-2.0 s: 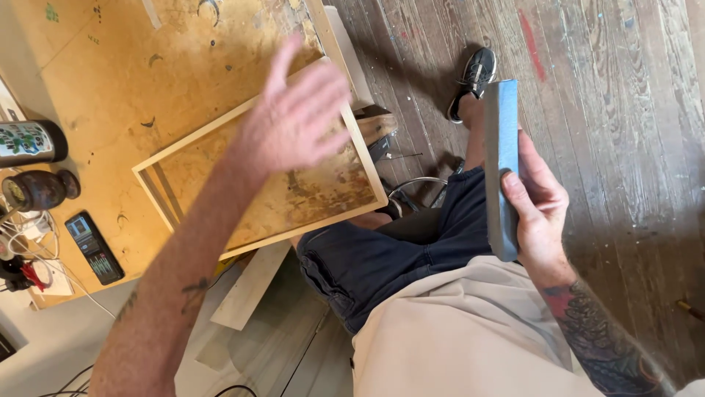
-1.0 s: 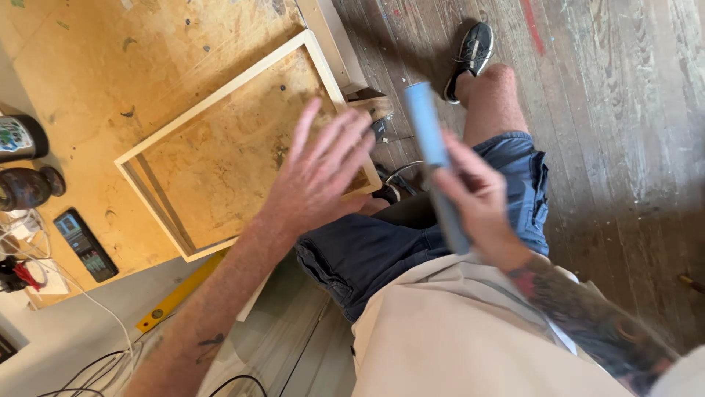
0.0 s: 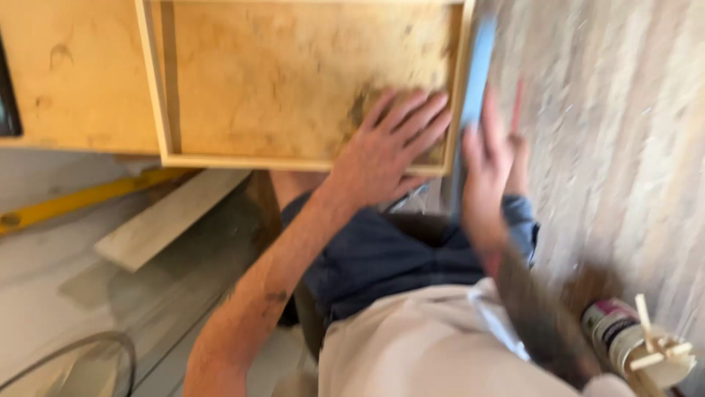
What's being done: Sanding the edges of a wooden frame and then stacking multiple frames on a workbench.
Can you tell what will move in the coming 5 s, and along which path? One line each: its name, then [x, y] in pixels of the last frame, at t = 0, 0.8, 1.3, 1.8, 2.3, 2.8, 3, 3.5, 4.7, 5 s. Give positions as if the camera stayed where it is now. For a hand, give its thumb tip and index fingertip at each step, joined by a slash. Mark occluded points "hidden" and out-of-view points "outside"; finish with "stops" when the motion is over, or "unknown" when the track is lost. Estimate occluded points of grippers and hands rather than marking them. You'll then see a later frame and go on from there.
blue sanding block: [471, 116] [475, 88] [463, 167] [461, 164] [469, 118] [463, 158] [470, 129] [469, 129] [452, 156] [449, 121]
small rectangular wooden frame: [305, 83] [301, 81] [304, 81] [305, 81] [300, 83] [303, 83] [306, 83] [304, 85] [339, 67] [342, 69]
left hand: [442, 178]/[456, 115] [425, 188]/[449, 120] [430, 186]/[452, 119] [429, 185]/[451, 117] [430, 184]/[448, 117] [440, 183]/[452, 114] [436, 183]/[455, 114] [435, 186]/[450, 113] [439, 178]/[448, 117] [434, 179]/[442, 121]
right hand: [462, 113]/[486, 74] [471, 103]/[496, 55] [462, 176]/[481, 143] [461, 174]/[478, 141] [469, 127]/[492, 97] [464, 158]/[466, 125] [471, 141]/[491, 109] [470, 139]/[491, 104] [443, 170]/[466, 133] [443, 136]/[463, 101]

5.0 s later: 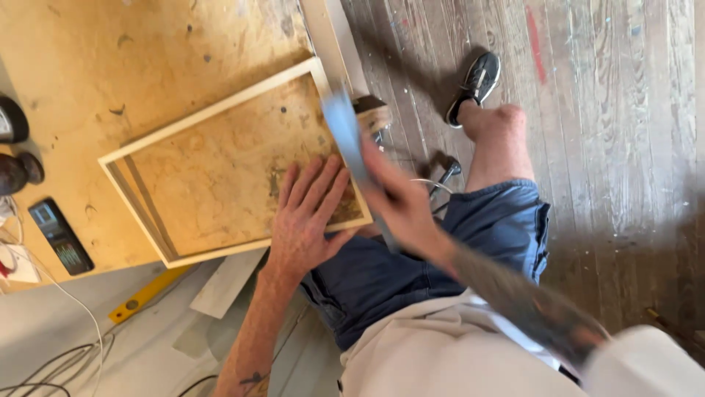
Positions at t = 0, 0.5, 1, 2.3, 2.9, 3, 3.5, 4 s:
blue sanding block: [358, 168] [378, 215] [362, 175] [325, 41] [336, 91] [320, 46] [355, 147] [366, 171]
left hand: [366, 225]/[351, 171] [369, 220]/[351, 169] [364, 223]/[346, 169] [370, 224]/[353, 154] stops
right hand: [360, 182]/[363, 146] [374, 233]/[380, 197] [363, 189]/[367, 154] [332, 81]/[335, 29] [340, 113]/[341, 71] [328, 74]/[329, 29] [357, 161]/[358, 126] [365, 183]/[367, 146]

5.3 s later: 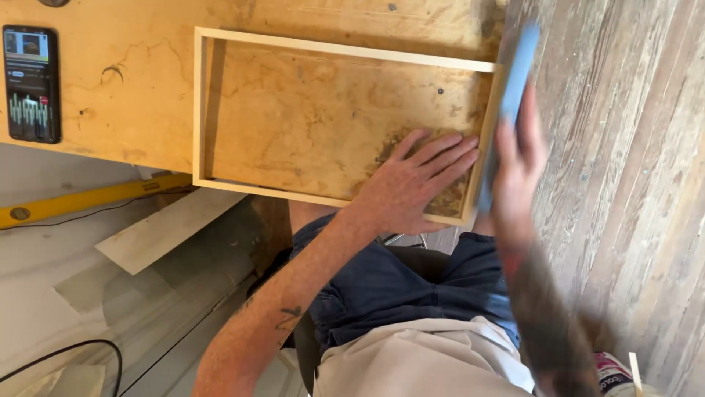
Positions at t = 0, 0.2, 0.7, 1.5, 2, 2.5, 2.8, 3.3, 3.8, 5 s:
blue sanding block: [508, 116] [507, 90] [500, 132] [586, 162] [592, 206] [603, 197] [580, 184] [657, 88] outside outside
small rectangular wooden frame: [342, 127] [336, 116] [335, 128] [353, 120] [392, 123] [391, 119] [364, 139] [380, 159] outside hidden
left hand: [449, 226]/[477, 155] [447, 231]/[471, 159] [449, 227]/[470, 157] [466, 221]/[482, 202] [508, 33]/outside [481, 251]/[481, 248] [477, 230]/[445, 187] [466, 219]/[462, 197] [625, 55]/[623, 17] outside
right hand: [502, 114]/[536, 77] [497, 104]/[532, 66] [487, 153]/[509, 113] [579, 166]/[607, 143] [575, 212]/[600, 190] [583, 206]/[605, 176] [574, 183]/[598, 152] [635, 89]/[662, 46] [445, 26]/[422, 10] unknown

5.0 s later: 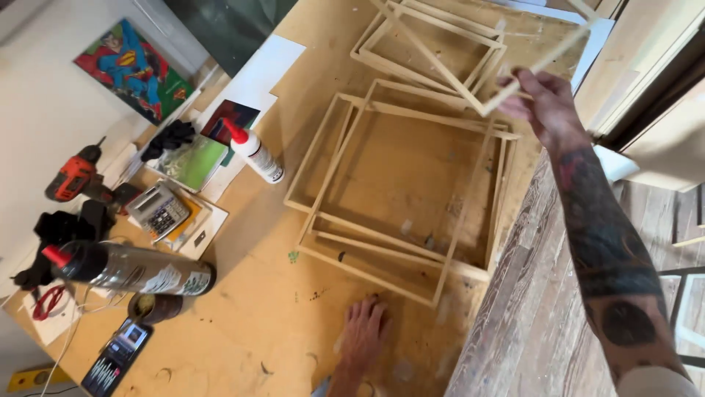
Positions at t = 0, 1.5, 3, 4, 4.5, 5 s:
small rectangular wooden frame: [485, 22] [441, 45] [462, 25] [447, 36] [439, 39] [449, 27]
left hand: [391, 318]/[383, 305] [373, 333]/[364, 320] [380, 325]/[389, 325] [383, 326]/[391, 328] [389, 322]/[398, 329] [387, 330]/[395, 333]
right hand: [523, 68]/[511, 74] [480, 82]/[482, 83] [498, 62]/[501, 70] [485, 76]/[514, 66] [481, 67]/[508, 65] [496, 58]/[497, 53]

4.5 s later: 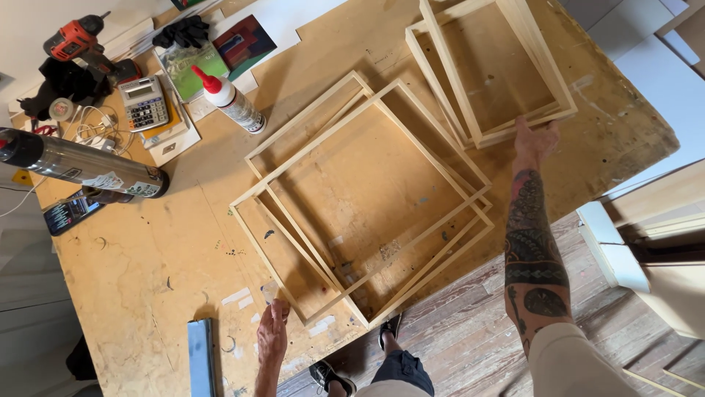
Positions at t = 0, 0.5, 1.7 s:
large wooden frame: [358, 201] [357, 200] [338, 205]
left hand: [276, 304]/[289, 308] [273, 308]/[286, 309] [243, 319]/[247, 324]
right hand: [522, 113]/[556, 125] [529, 119]/[535, 114] unknown

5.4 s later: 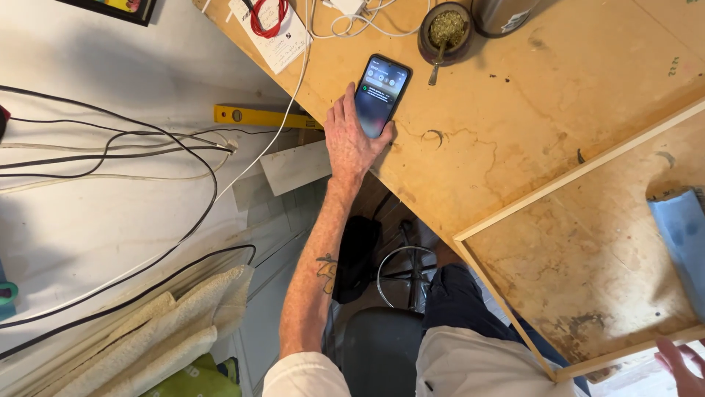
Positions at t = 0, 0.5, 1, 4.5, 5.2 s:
large wooden frame: hidden [623, 250] [620, 252] [640, 226] [663, 222]
left hand: [389, 123]/[350, 85] [390, 122]/[359, 91] [389, 122]/[362, 90] [386, 128]/[344, 89] [413, 244]/[392, 219]

